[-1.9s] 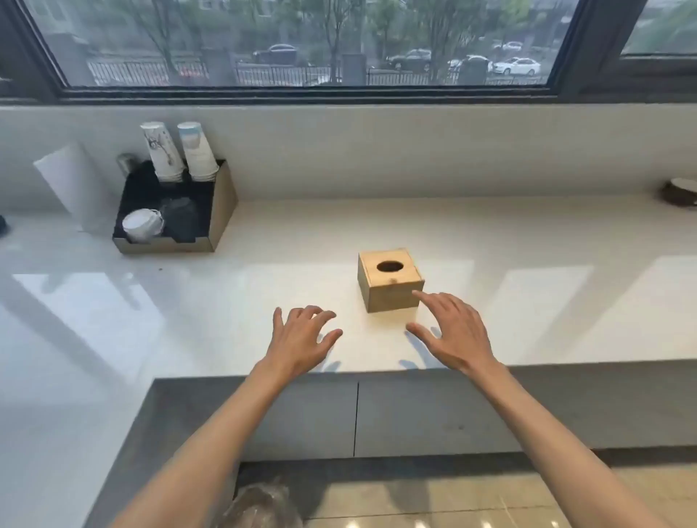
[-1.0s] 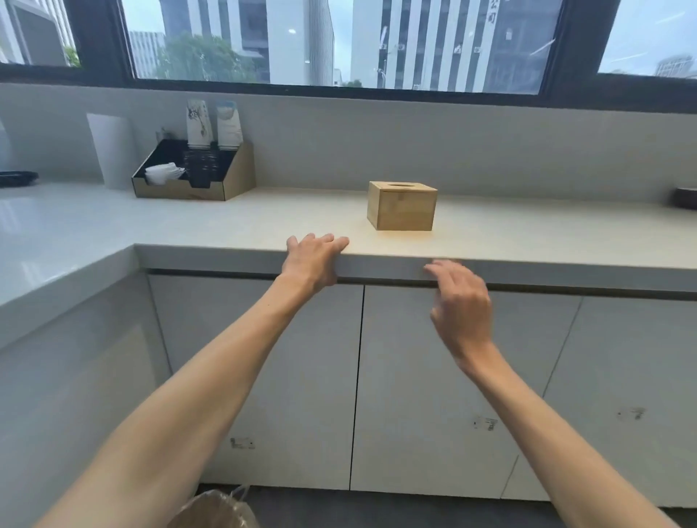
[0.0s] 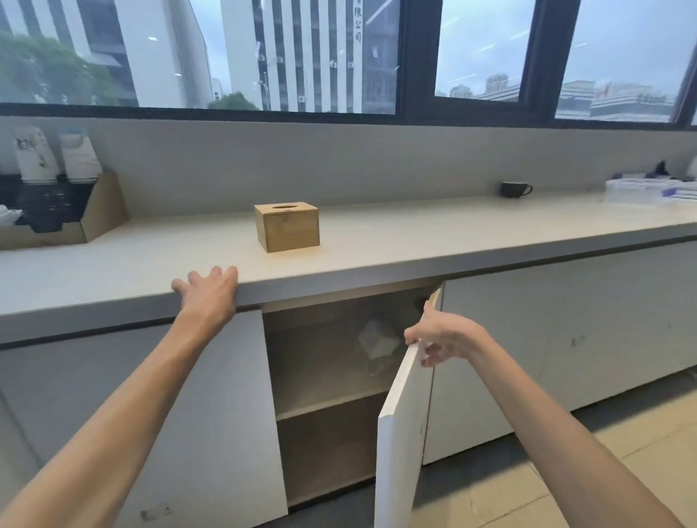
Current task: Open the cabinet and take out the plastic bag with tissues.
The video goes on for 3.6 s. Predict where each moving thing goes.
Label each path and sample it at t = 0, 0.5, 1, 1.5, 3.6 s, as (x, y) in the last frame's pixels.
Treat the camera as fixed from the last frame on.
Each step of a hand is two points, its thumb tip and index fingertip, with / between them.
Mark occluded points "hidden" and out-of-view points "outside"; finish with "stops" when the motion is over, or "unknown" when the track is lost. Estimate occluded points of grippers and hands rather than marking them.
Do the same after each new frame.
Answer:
white cabinet door: (407, 430) (492, 453) (535, 444) (542, 445) (538, 452)
clear plastic bag: (380, 346) (380, 346) (380, 346) (385, 342) (364, 384)
stack of white tissues: (378, 339) (378, 339) (378, 339) (384, 332) (362, 367)
left hand: (224, 300)/(229, 281) (418, 280)/(409, 251) (415, 279)/(401, 258) (377, 323)/(376, 325) (350, 364)/(354, 370)
right hand: (404, 341)/(423, 307) (458, 339)/(468, 318) (443, 309)/(474, 304) stops

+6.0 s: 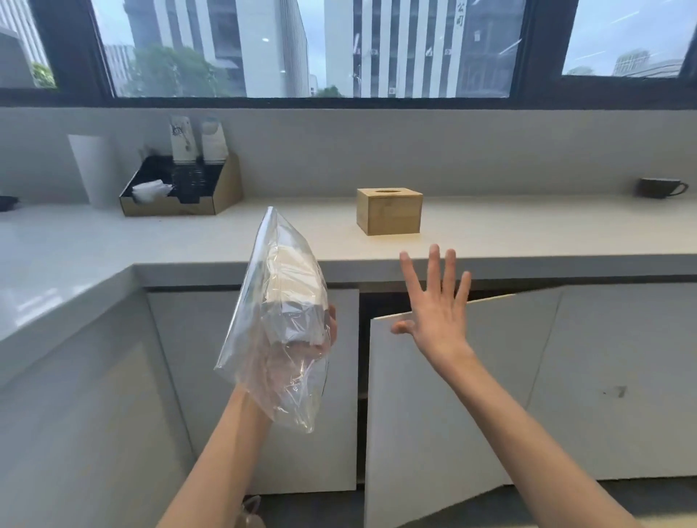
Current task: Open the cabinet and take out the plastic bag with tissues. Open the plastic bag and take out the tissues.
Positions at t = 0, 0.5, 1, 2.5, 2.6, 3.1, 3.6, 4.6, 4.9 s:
white cabinet door: (452, 403) (463, 391) (463, 391) (463, 391) (463, 391) hidden hidden hidden hidden
clear plastic bag: hidden hidden (317, 166) outside outside outside outside (488, 124) (480, 131)
stack of white tissues: hidden hidden (320, 148) outside outside outside outside (486, 130) (479, 138)
right hand: (394, 321)/(413, 250) (393, 302)/(381, 256) (391, 276)/(381, 270) outside outside outside outside (519, 111)/(515, 117) (499, 115)/(498, 120)

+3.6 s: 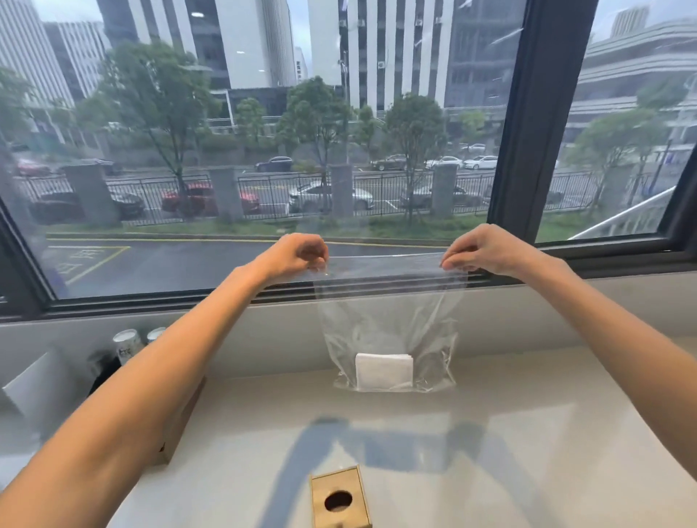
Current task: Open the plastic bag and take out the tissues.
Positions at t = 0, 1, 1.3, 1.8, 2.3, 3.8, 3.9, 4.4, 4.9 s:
clear plastic bag: (390, 324) (441, 411) (435, 398) (400, 378) (416, 374) (412, 335) (414, 331) (413, 321) (412, 316)
stack of white tissues: (384, 371) (438, 428) (433, 419) (426, 406) (418, 392) (414, 360) (416, 358) (416, 352) (415, 343)
left hand: (306, 266)/(323, 263) (394, 387)/(392, 364) (388, 378)/(386, 371) (429, 394)/(431, 388) (383, 364)/(380, 362) (405, 302)/(412, 305) (407, 298)/(413, 303) (401, 286)/(407, 291) (383, 284)/(390, 288)
right hand: (441, 267)/(441, 267) (474, 387)/(471, 384) (458, 359)/(457, 363) (415, 369)/(409, 345) (430, 350)/(428, 348) (437, 282)/(437, 282) (440, 274)/(441, 272) (442, 273)/(443, 271) (445, 272)/(445, 263)

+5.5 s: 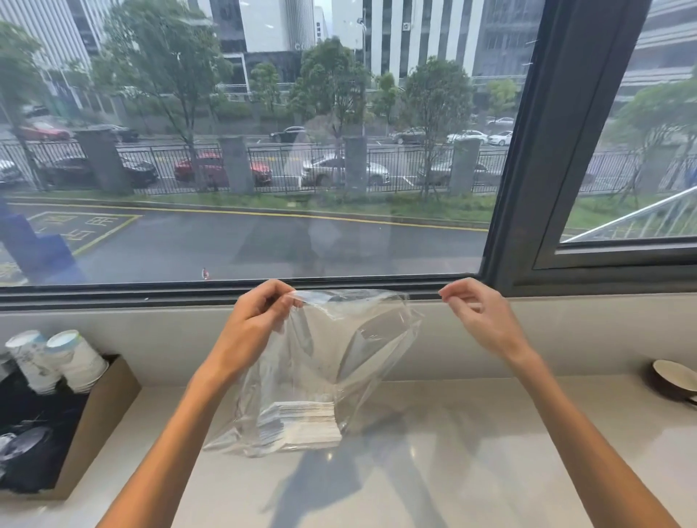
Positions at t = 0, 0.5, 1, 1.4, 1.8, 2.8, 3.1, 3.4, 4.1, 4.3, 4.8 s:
clear plastic bag: (321, 368) (301, 329) (276, 314) (337, 380) (351, 481) (372, 501) (361, 481) (364, 481) (377, 514) (392, 503) (417, 508)
stack of white tissues: (300, 426) (291, 401) (259, 385) (324, 428) (330, 522) (358, 523) (338, 519) (335, 521) (341, 520) (358, 511) (383, 506)
left hand: (290, 296)/(299, 306) (248, 274)/(259, 283) (245, 239)/(253, 250) (321, 350)/(311, 375) (366, 425)/(362, 448) (344, 462)/(347, 474) (338, 465)/(338, 475) (324, 485)/(317, 482) (334, 519)/(343, 517) (347, 523)/(364, 501) outside/(352, 523)
right hand: (447, 300)/(441, 298) (435, 252)/(432, 246) (314, 260)/(320, 259) (314, 339)/(327, 345) (346, 404)/(358, 430) (385, 422)/(378, 433) (356, 478)/(347, 454) (366, 505)/(361, 476) outside/(389, 524) outside/(379, 526) (385, 513)/(382, 509)

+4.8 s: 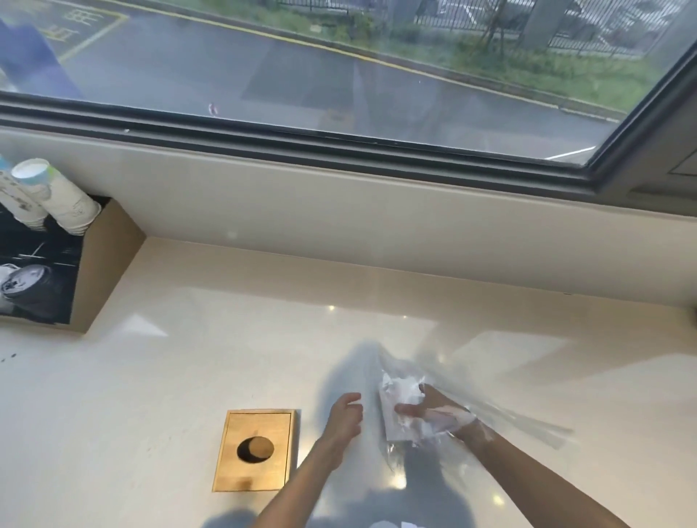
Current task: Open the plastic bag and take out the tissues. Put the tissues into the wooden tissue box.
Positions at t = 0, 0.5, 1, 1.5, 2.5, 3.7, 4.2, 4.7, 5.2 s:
clear plastic bag: (436, 414) (445, 407) (406, 412) (301, 409) (185, 346) (163, 389) stops
stack of white tissues: (402, 408) (428, 370) (365, 374) (283, 371) (367, 399) (366, 432) stops
wooden tissue box: (255, 450) (255, 450) (255, 450) (255, 450) (255, 450) (251, 456) (264, 397) (267, 390) (273, 379)
left hand: (360, 414)/(361, 401) (397, 394)/(396, 373) (326, 376)/(333, 387) (188, 366)/(185, 371) (111, 407)/(111, 399) (216, 454)/(227, 440) (216, 415)/(251, 377) (232, 404)/(246, 378) (240, 396)/(252, 369)
right hand: (399, 408)/(397, 404) (432, 395)/(417, 386) (376, 386)/(357, 374) (284, 372)/(275, 364) (363, 402)/(360, 396) (281, 461)/(271, 463) (282, 410)/(292, 399) (270, 424)/(271, 396) (287, 317)/(293, 316)

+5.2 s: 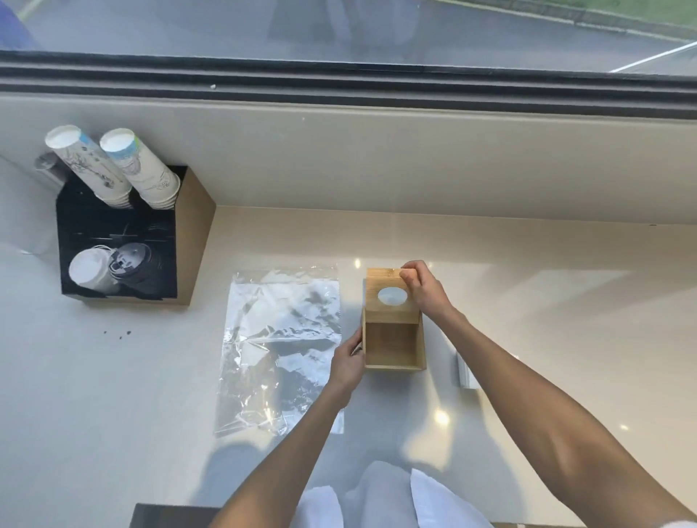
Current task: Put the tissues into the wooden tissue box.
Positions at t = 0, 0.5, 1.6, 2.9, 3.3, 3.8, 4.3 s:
stack of white tissues: (468, 372) (496, 371) (508, 394) (513, 399) (523, 418) (512, 411) (521, 413)
left hand: (375, 349)/(377, 324) (483, 358)/(468, 344) (515, 432)/(492, 372) (503, 419)/(503, 392) (516, 435)/(510, 403) (504, 428)/(501, 398) (509, 433)/(506, 405)
right hand: (404, 271)/(404, 270) (516, 347)/(520, 356) (536, 424)/(541, 375) (553, 420)/(550, 395) (559, 436)/(549, 413) (550, 430)/(533, 394) (537, 429)/(553, 393)

